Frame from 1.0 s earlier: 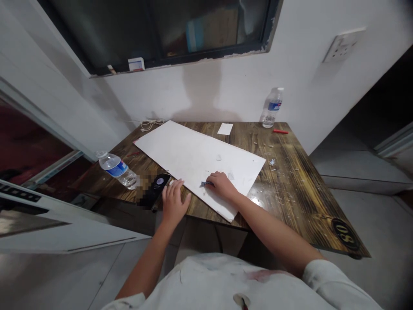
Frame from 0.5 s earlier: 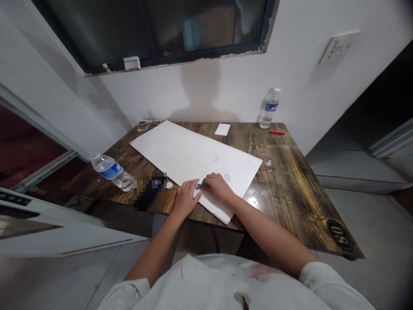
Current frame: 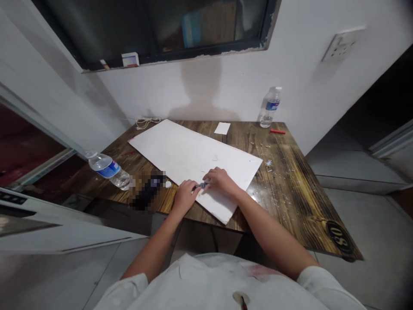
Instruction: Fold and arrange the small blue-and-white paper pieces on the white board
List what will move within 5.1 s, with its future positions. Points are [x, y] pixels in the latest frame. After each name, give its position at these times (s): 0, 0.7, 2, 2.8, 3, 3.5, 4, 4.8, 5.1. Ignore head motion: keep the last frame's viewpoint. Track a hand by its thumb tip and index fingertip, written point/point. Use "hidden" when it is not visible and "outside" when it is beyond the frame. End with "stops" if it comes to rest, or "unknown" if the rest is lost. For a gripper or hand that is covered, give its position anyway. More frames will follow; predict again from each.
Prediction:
small blue-and-white paper piece: hidden [230, 175] [226, 177] [198, 181] hidden hidden hidden hidden hidden
right hand: [205, 186]/[204, 180] [229, 178]/[229, 171] [229, 182]/[227, 176] [200, 186]/[197, 184] [202, 184]/[195, 180] [200, 186]/[193, 181] [202, 186]/[196, 180] [211, 178]/[210, 172] [213, 185]/[211, 176]

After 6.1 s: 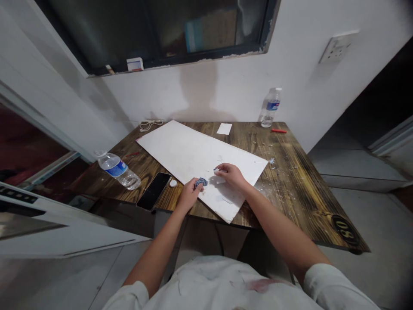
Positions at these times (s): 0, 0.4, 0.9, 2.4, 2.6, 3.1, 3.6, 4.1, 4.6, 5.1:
small blue-and-white paper piece: [217, 171] [220, 169] [219, 172] hidden hidden [217, 171] [217, 171] [217, 171] [218, 177] [208, 177]
right hand: [215, 173]/[216, 170] [224, 161]/[222, 160] [225, 157]/[226, 166] [207, 182]/[205, 178] [209, 179]/[209, 180] [206, 184]/[205, 186] [212, 172]/[211, 175] [219, 173]/[218, 166] [220, 171]/[220, 172] [212, 178]/[216, 178]

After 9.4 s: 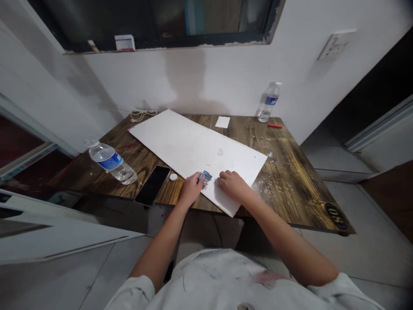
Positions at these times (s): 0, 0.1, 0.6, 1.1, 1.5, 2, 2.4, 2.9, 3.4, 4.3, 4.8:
blue-and-white paper stack: [205, 177] [206, 176] [206, 176] [205, 175] [205, 171] [225, 154] [226, 159] [228, 162] stops
small blue-and-white paper piece: hidden hidden hidden [229, 171] [227, 156] [229, 156] hidden hidden hidden hidden hidden
left hand: [204, 177]/[205, 179] [204, 177]/[205, 179] [204, 177]/[205, 178] [203, 175]/[204, 176] [206, 170]/[204, 176] [226, 154]/[224, 158] [228, 159]/[225, 163] [229, 162]/[227, 167] [227, 160]/[228, 164] [227, 166]/[230, 162] [227, 166]/[229, 160]
right hand: [219, 184]/[221, 184] [219, 184]/[221, 184] [220, 182]/[218, 180] [225, 171]/[231, 169] [226, 157]/[228, 157] [230, 159]/[228, 157] [230, 163]/[231, 161] [228, 165]/[230, 162] [231, 160]/[236, 165] [228, 167]/[231, 166] [228, 167]/[230, 161]

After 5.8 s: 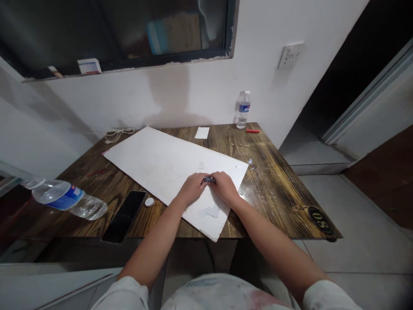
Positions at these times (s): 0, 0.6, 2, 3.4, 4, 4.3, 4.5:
left hand: [206, 182]/[210, 175] [203, 178]/[205, 170] [206, 179]/[206, 183] [207, 182]/[208, 177] [206, 181]/[206, 176] [206, 183]/[207, 179] [202, 177]/[203, 176]

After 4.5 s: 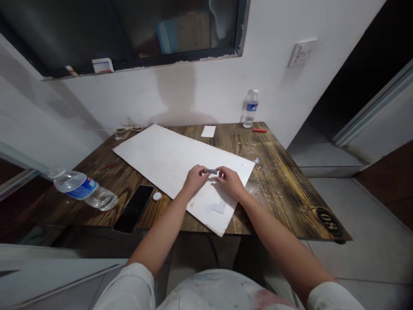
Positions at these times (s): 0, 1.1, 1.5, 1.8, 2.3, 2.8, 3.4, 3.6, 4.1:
blue-and-white paper stack: [212, 171] [203, 164] [204, 165] stops
left hand: [208, 174]/[208, 173] [203, 167]/[200, 170] stops
right hand: [215, 178]/[214, 173] [215, 188]/[213, 185] [216, 191]/[215, 187] [216, 190]/[216, 186] [216, 190]/[217, 188] [218, 191]/[220, 188] [219, 190]/[219, 187] [218, 190]/[219, 187] [220, 187]/[217, 185]

